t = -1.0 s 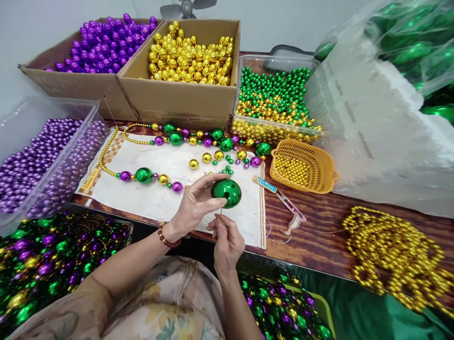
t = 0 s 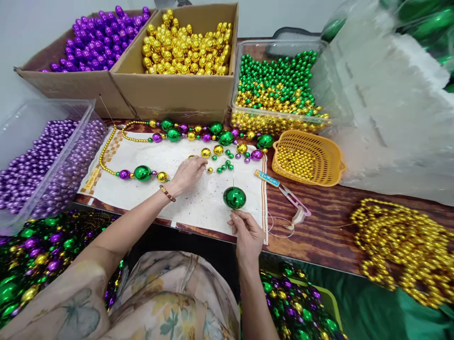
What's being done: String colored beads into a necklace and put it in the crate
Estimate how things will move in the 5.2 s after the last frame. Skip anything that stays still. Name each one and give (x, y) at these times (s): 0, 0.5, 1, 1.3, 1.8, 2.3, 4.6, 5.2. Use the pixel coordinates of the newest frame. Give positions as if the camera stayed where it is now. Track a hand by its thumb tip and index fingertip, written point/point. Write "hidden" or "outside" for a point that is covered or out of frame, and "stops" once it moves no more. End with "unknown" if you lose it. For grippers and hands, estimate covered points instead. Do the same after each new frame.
long beading needle: (233, 189) (240, 188) (242, 191) (235, 189) (228, 192) (225, 193) hidden (236, 194)
large green bead: (234, 197) (245, 198) (253, 201) (244, 203) (233, 204) (229, 205) (194, 185) (194, 185)
small purple bead: (238, 156) (238, 156) (235, 159) (232, 161) (218, 165) (216, 167) (208, 194) (208, 194)
medium gold bead: (193, 160) (193, 160) (193, 160) (193, 160) (193, 160) (193, 160) (194, 158) (227, 168)
left hand: (204, 165)/(209, 166) (228, 161)/(229, 160) (243, 155)/(246, 156) (230, 158)/(232, 159) (218, 162)/(222, 162) (217, 161)/(222, 165) (194, 163)/(195, 153) (232, 175)/(231, 154)
right hand: (234, 213)/(232, 214) (237, 215)/(235, 217) (240, 218)/(236, 218) (239, 220)/(235, 220) (236, 223)/(233, 224) (235, 224)/(231, 225) (361, 243)/(379, 239) (239, 221)/(233, 217)

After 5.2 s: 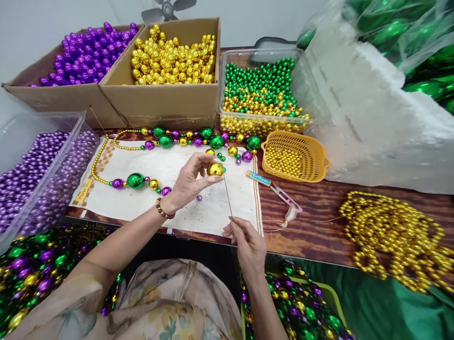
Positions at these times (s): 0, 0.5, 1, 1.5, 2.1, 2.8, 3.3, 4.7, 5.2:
long beading needle: (228, 196) (223, 202) (222, 201) (223, 204) (216, 205) (215, 203) (214, 206) (227, 199) (225, 199)
medium gold bead: (216, 171) (217, 169) (219, 171) (223, 181) (213, 175) (214, 178) (214, 179) (230, 209) (229, 212)
left hand: (221, 178)/(219, 158) (220, 166)/(221, 157) (219, 166)/(222, 160) (227, 186)/(227, 170) (219, 175)/(215, 167) (220, 178)/(215, 170) (222, 179)/(215, 172) (215, 168)/(220, 167) (213, 169)/(218, 169)
right hand: (232, 223)/(227, 219) (229, 229)/(223, 224) (226, 227)/(220, 223) (224, 224)/(218, 220) (219, 227)/(212, 224) (215, 222)/(208, 221) (215, 228)/(207, 225) (233, 224)/(228, 223) (233, 227)/(228, 225)

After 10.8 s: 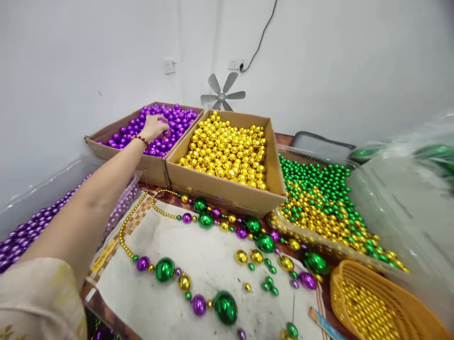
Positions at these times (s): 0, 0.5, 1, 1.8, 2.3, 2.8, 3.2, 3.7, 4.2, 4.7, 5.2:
long beading needle: hidden (290, 324) (291, 329) outside outside outside outside outside outside outside outside
small green bead: hidden (289, 335) (290, 339) outside outside outside outside outside outside outside outside
medium purple bead: hidden (224, 235) (231, 248) (298, 331) (306, 336) outside outside outside outside outside outside
medium purple bead: hidden hidden (214, 234) (223, 245) stops

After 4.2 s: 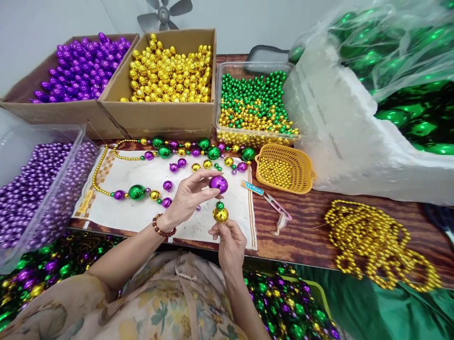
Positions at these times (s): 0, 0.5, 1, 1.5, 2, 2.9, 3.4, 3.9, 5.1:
long beading needle: (220, 198) (218, 197) (215, 198) (223, 199) (242, 202) (242, 201) (239, 197) (233, 199) (257, 205)
medium gold bead: (221, 214) (219, 213) (216, 216) (222, 211) (242, 215) (243, 213) (243, 213) (238, 215) (225, 221)
small green bead: (220, 205) (218, 203) (215, 206) (222, 203) (240, 209) (239, 207) (238, 201) (234, 202) hidden
medium purple bead: (219, 185) (218, 181) (215, 177) (225, 190) (243, 200) (243, 195) (238, 186) (230, 189) (245, 212)
small gold bead: hidden hidden hidden hidden hidden hidden (230, 160) (224, 168) (253, 212)
left hand: (219, 191)/(221, 175) (217, 183)/(219, 171) (215, 179)/(217, 168) (224, 196)/(226, 182) (235, 148)/(238, 148) (252, 119)/(252, 120) (229, 155)/(236, 157) (227, 163)/(226, 167) (261, 204)/(256, 204)
right hand: (220, 222)/(217, 225) (219, 222)/(217, 224) (216, 225)/(213, 226) (220, 220)/(217, 224) (241, 221)/(237, 222) (244, 220)/(238, 223) (248, 225)/(244, 230) (242, 228)/(241, 231) (259, 201)/(257, 200)

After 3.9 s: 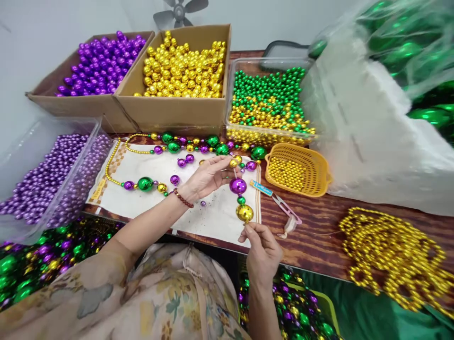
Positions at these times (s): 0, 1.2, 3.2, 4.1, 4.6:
long beading needle: (240, 196) (265, 205) hidden (337, 249) (294, 228)
medium gold bead: (245, 213) (231, 218) hidden hidden hidden
small green bead: (241, 200) hidden hidden (213, 203) (213, 203)
medium purple bead: (238, 186) (251, 210) hidden (220, 209) (220, 209)
small gold bead: (233, 163) (261, 211) hidden (230, 213) (230, 213)
large green bead: hidden hidden hidden outside (293, 162)
left hand: (236, 159)/(235, 163) (270, 204)/(264, 204) (232, 209)/(234, 207) outside (295, 144)/(301, 156)
right hand: (248, 226)/(246, 230) (268, 201)/(266, 200) unknown

